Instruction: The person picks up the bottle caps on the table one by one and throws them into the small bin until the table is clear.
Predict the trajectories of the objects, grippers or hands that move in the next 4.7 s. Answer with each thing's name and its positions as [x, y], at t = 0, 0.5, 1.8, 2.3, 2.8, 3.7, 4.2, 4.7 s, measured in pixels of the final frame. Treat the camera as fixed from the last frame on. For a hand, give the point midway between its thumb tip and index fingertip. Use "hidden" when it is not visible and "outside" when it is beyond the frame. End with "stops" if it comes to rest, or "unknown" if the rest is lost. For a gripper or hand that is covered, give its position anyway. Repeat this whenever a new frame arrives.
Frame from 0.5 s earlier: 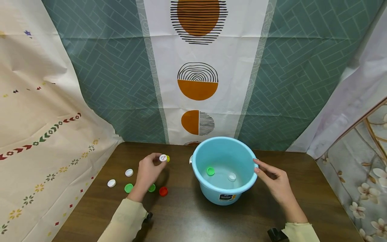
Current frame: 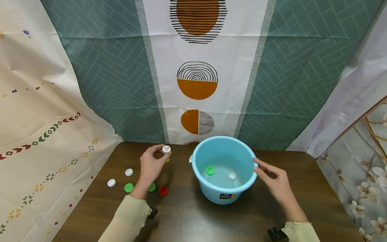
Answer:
white bottle cap with red logo: [166, 149] [174, 143] [195, 138] [205, 137] [217, 139] [225, 141] [212, 175] hidden
left hand: [166, 150] [173, 143] [195, 138] [205, 138] [216, 140] [225, 142] stops

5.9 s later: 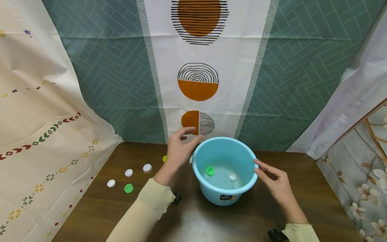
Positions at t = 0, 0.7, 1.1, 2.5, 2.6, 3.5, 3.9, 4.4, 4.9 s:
yellow bottle cap: [165, 159] [165, 159] [165, 159] [165, 159] [165, 159] [166, 160] [168, 158] [173, 153] [178, 146]
left hand: [196, 133] [173, 131] [164, 135] [166, 156] [167, 157] [165, 159] [167, 158] [172, 151] [178, 146]

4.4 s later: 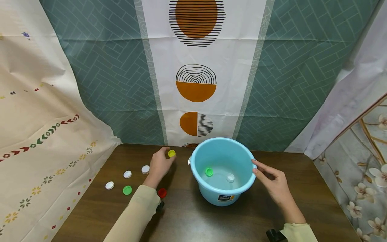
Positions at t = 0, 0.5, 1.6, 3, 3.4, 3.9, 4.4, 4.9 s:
yellow bottle cap: [172, 153] [176, 146] [185, 140] [201, 140] [211, 143] [221, 147] [224, 148] [219, 184]
left hand: [171, 153] [176, 147] [185, 140] [202, 141] [212, 143] [221, 148] [225, 148] [224, 146]

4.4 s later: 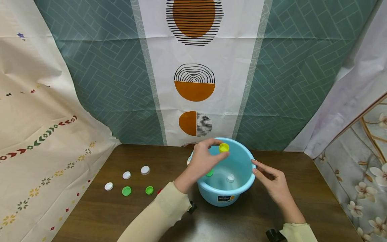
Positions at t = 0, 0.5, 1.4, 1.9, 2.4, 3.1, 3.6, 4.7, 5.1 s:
yellow bottle cap: [224, 148] [219, 184] stops
red bottle cap: [160, 192] [160, 192] [160, 192] [160, 192] [160, 192] [160, 192] [161, 194] [164, 178] [166, 168]
left hand: [225, 148] [224, 146] [207, 140] [176, 143] [160, 158] [165, 185] [161, 193] [164, 180] [166, 169]

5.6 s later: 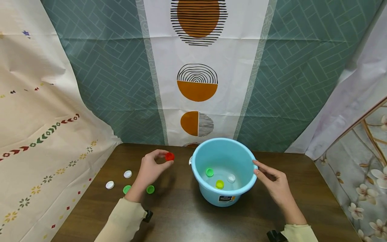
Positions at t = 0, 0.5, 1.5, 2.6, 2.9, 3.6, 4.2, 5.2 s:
red bottle cap: [170, 157] [171, 150] [188, 147] [208, 146] [216, 147] [225, 143] [227, 143] [224, 179]
left hand: [169, 158] [171, 151] [187, 148] [207, 147] [216, 147] [225, 144] stops

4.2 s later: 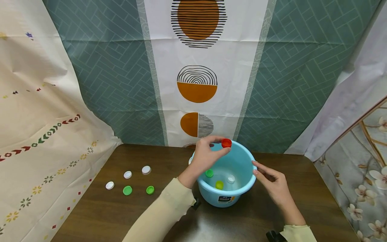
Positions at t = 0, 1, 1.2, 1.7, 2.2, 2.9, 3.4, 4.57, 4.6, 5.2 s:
red bottle cap: [226, 143] [223, 179] stops
left hand: [226, 144] [225, 143] [222, 141] [200, 138] [166, 137] [149, 156] [147, 165] [145, 171] [145, 171] [148, 167]

